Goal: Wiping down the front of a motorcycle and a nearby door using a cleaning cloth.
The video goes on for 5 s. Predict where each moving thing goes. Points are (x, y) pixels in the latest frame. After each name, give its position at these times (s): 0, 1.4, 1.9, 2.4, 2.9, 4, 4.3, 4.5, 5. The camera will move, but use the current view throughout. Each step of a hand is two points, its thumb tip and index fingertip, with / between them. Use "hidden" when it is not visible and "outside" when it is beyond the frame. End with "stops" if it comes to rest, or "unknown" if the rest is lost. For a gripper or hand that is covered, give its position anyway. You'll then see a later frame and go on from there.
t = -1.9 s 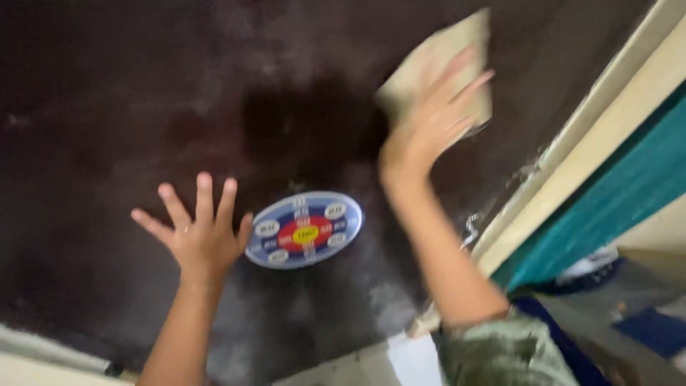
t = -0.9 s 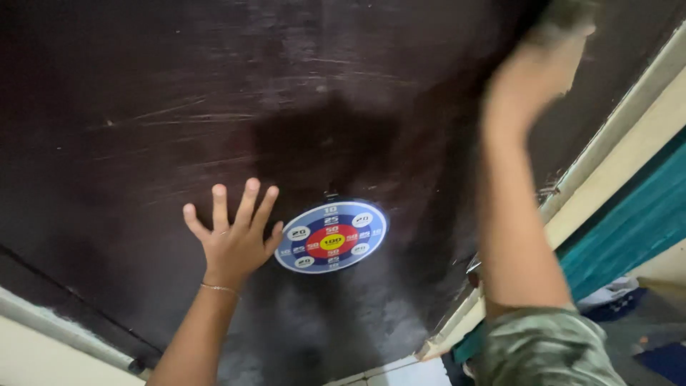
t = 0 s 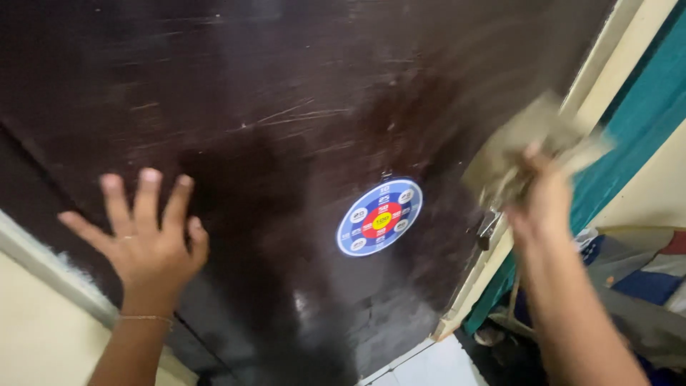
beige cleaning cloth: (533, 152) hidden (282, 256) (413, 23) (92, 63) outside outside (355, 38) hidden
left hand: (193, 222)/(185, 187) (106, 205)/(91, 161) (101, 209)/(78, 157) (69, 220)/(42, 157) (104, 217)/(14, 169) (81, 210)/(45, 164) (95, 211)/(67, 160) (103, 214)/(83, 167) (176, 165)/(147, 120)

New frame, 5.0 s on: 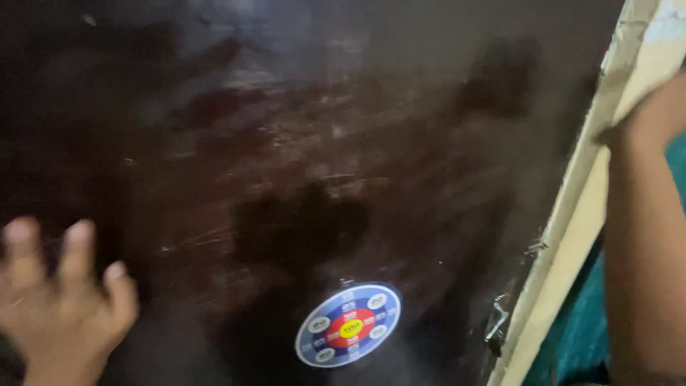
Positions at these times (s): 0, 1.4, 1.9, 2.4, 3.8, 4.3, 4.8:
beige cleaning cloth: hidden (594, 96) (523, 245) outside (511, 366) (336, 297) outside
right hand: (650, 68)/(657, 53) (583, 130)/(601, 100) (564, 227)/(544, 223) outside (495, 350)/(491, 332) (333, 329)/(333, 287) (402, 365)/(396, 362)

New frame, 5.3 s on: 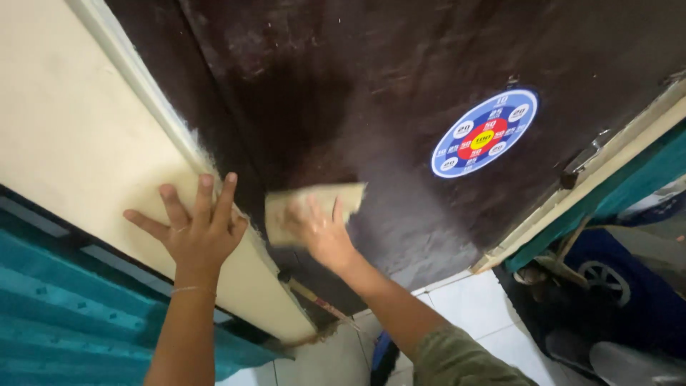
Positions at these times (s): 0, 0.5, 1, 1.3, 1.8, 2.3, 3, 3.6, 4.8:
beige cleaning cloth: (311, 212) (451, 277) (584, 338) (658, 359) outside (646, 274) (553, 205) (491, 159) (493, 150)
left hand: (230, 209)/(227, 175) (250, 225)/(240, 193) (452, 237)/(471, 209) (590, 282)/(600, 268) outside (659, 256)/(658, 265) outside (502, 176)/(513, 163) (457, 184)/(456, 183)
right hand: (310, 232)/(287, 217) (442, 269)/(438, 263) (613, 336)/(594, 323) outside/(676, 336) outside outside outside (595, 199)/(592, 186) (482, 173)/(500, 148)

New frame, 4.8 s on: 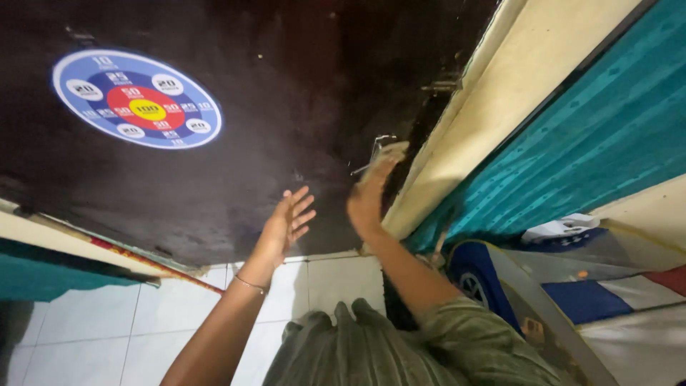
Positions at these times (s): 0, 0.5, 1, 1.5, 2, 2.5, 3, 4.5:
beige cleaning cloth: (384, 163) (316, 239) (432, 54) (319, 202) (291, 347) outside hidden outside
left hand: (287, 194)/(307, 190) (283, 197)/(299, 193) (181, 271)/(199, 252) (153, 294)/(180, 276) (204, 303)/(230, 289) outside outside outside
right hand: (363, 187)/(391, 163) (324, 231)/(320, 230) (389, 83)/(415, 60) (309, 228)/(306, 195) (307, 343)/(303, 323) outside unknown

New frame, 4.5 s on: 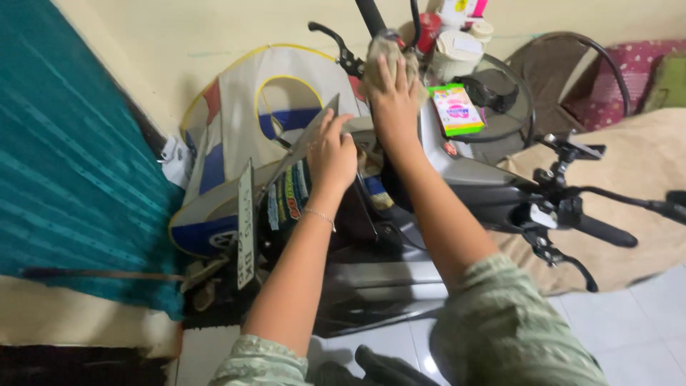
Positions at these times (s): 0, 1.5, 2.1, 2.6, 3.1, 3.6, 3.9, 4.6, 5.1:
beige cleaning cloth: (390, 69) (384, 146) (395, 236) (293, 103) (358, 139) (370, 90) (382, 124) (385, 215) (347, 171)
left hand: (349, 135)/(349, 118) (334, 131)/(329, 112) (301, 124)/(290, 105) (271, 134)/(241, 107) (259, 126)/(234, 100) (266, 135)/(249, 110) (263, 134)/(246, 107) stops
right hand: (376, 100)/(364, 82) (397, 175)/(384, 137) (416, 220)/(403, 210) (309, 132)/(290, 114) (378, 130)/(367, 126) (402, 110)/(374, 77) (388, 144)/(358, 124) (409, 219)/(385, 208) (354, 201)/(335, 176)

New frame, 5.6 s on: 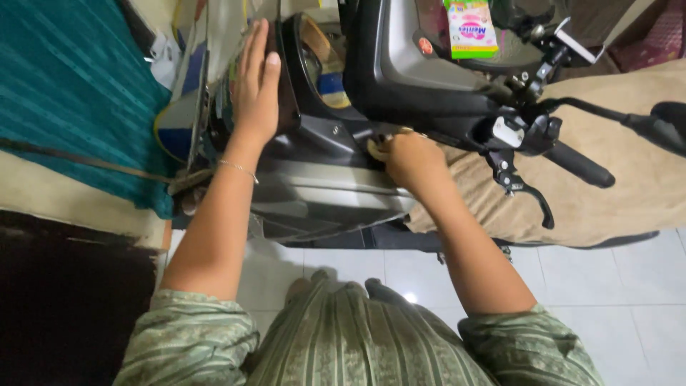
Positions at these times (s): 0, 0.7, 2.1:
beige cleaning cloth: (383, 147) (352, 78) hidden
left hand: (274, 58)/(263, 21) (299, 55)/(290, 18) outside
right hand: (381, 153)/(395, 153) (337, 118)/(349, 80) outside

